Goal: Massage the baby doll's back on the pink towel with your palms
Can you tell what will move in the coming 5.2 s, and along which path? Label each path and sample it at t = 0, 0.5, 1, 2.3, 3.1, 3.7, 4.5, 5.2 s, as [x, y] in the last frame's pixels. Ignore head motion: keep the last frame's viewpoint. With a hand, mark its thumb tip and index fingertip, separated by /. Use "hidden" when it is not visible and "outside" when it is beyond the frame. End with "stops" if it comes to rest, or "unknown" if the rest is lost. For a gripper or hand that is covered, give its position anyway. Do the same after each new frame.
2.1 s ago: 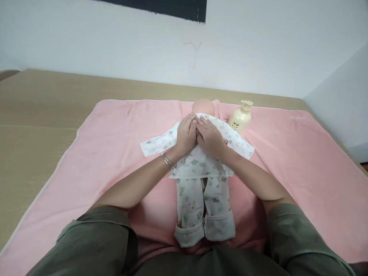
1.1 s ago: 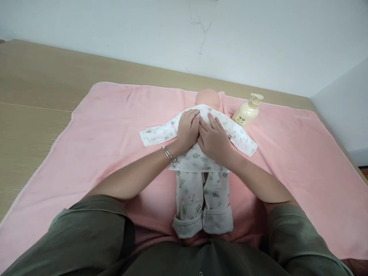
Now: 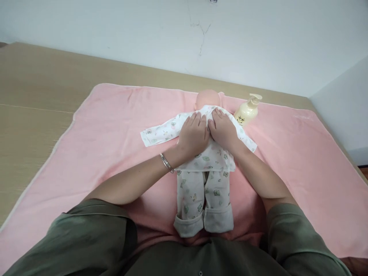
left hand: [206, 126]/[205, 116] [204, 125]/[203, 117] [203, 122]/[201, 113] [203, 123]/[203, 115] [203, 124]/[202, 114] [205, 124]/[199, 117] [205, 122]/[202, 119] [199, 122]/[200, 115]
right hand: [210, 120]/[212, 110] [209, 121]/[208, 111] [209, 121]/[206, 113] [207, 126]/[208, 115] [208, 123]/[208, 113] [209, 123]/[212, 114] [212, 121]/[212, 116] [208, 123]/[205, 113]

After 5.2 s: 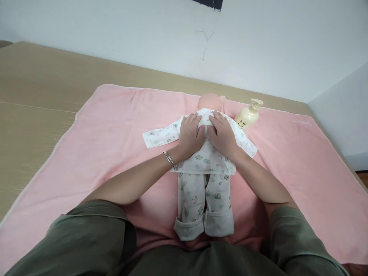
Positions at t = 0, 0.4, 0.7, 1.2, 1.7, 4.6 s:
left hand: [201, 125]/[202, 118] [202, 126]/[202, 117] [204, 128]/[205, 121] [236, 82]/[244, 87] [233, 95]/[248, 100] [197, 118]/[243, 116]
right hand: [211, 126]/[207, 116] [210, 125]/[208, 116] [210, 132]/[208, 120] [255, 104]/[252, 91] [249, 96]/[247, 102] [181, 204]/[168, 175]

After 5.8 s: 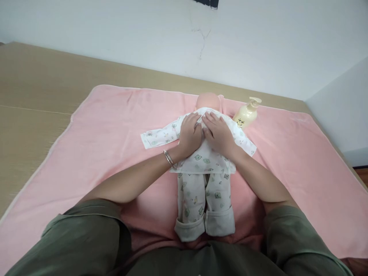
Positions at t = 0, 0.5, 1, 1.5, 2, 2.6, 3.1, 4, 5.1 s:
left hand: [197, 124]/[202, 117] [200, 124]/[203, 116] [200, 122]/[200, 114] [200, 126]/[201, 117] [202, 125]/[203, 117] [204, 125]/[202, 116] [203, 125]/[203, 117] [204, 126]/[201, 116] [204, 128]/[203, 118]
right hand: [205, 128]/[202, 117] [207, 130]/[205, 118] [205, 135]/[208, 120] [208, 131]/[212, 118] [209, 132]/[212, 118] [212, 123]/[213, 114] [209, 130]/[211, 116] [211, 126]/[212, 115] [211, 129]/[210, 118]

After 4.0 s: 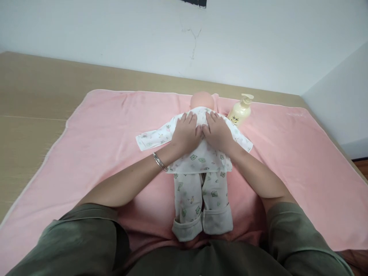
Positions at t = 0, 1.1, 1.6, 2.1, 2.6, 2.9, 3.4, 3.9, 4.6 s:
right hand: [205, 126]/[206, 114] [205, 128]/[205, 117] [202, 132]/[202, 118] [200, 135]/[201, 121] [206, 123]/[206, 113] [206, 128]/[207, 115] [208, 122]/[207, 113] [204, 123]/[206, 112] [202, 128]/[204, 116]

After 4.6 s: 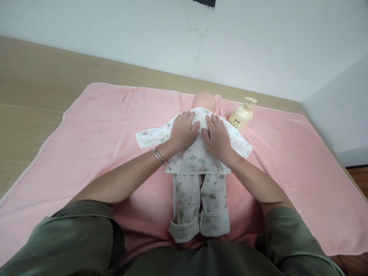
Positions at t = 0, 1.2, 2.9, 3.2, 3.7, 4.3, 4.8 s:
left hand: [197, 122]/[196, 115] [205, 124]/[205, 118] [211, 133]/[216, 112] [178, 102]/[211, 94] [192, 115]/[197, 110] [191, 117]/[196, 113] [193, 118]/[196, 114]
right hand: [204, 129]/[206, 117] [214, 123]/[211, 111] [174, 166]/[176, 125] [182, 154]/[187, 124] [204, 127]/[204, 116] [195, 140]/[187, 127] [200, 135]/[202, 121]

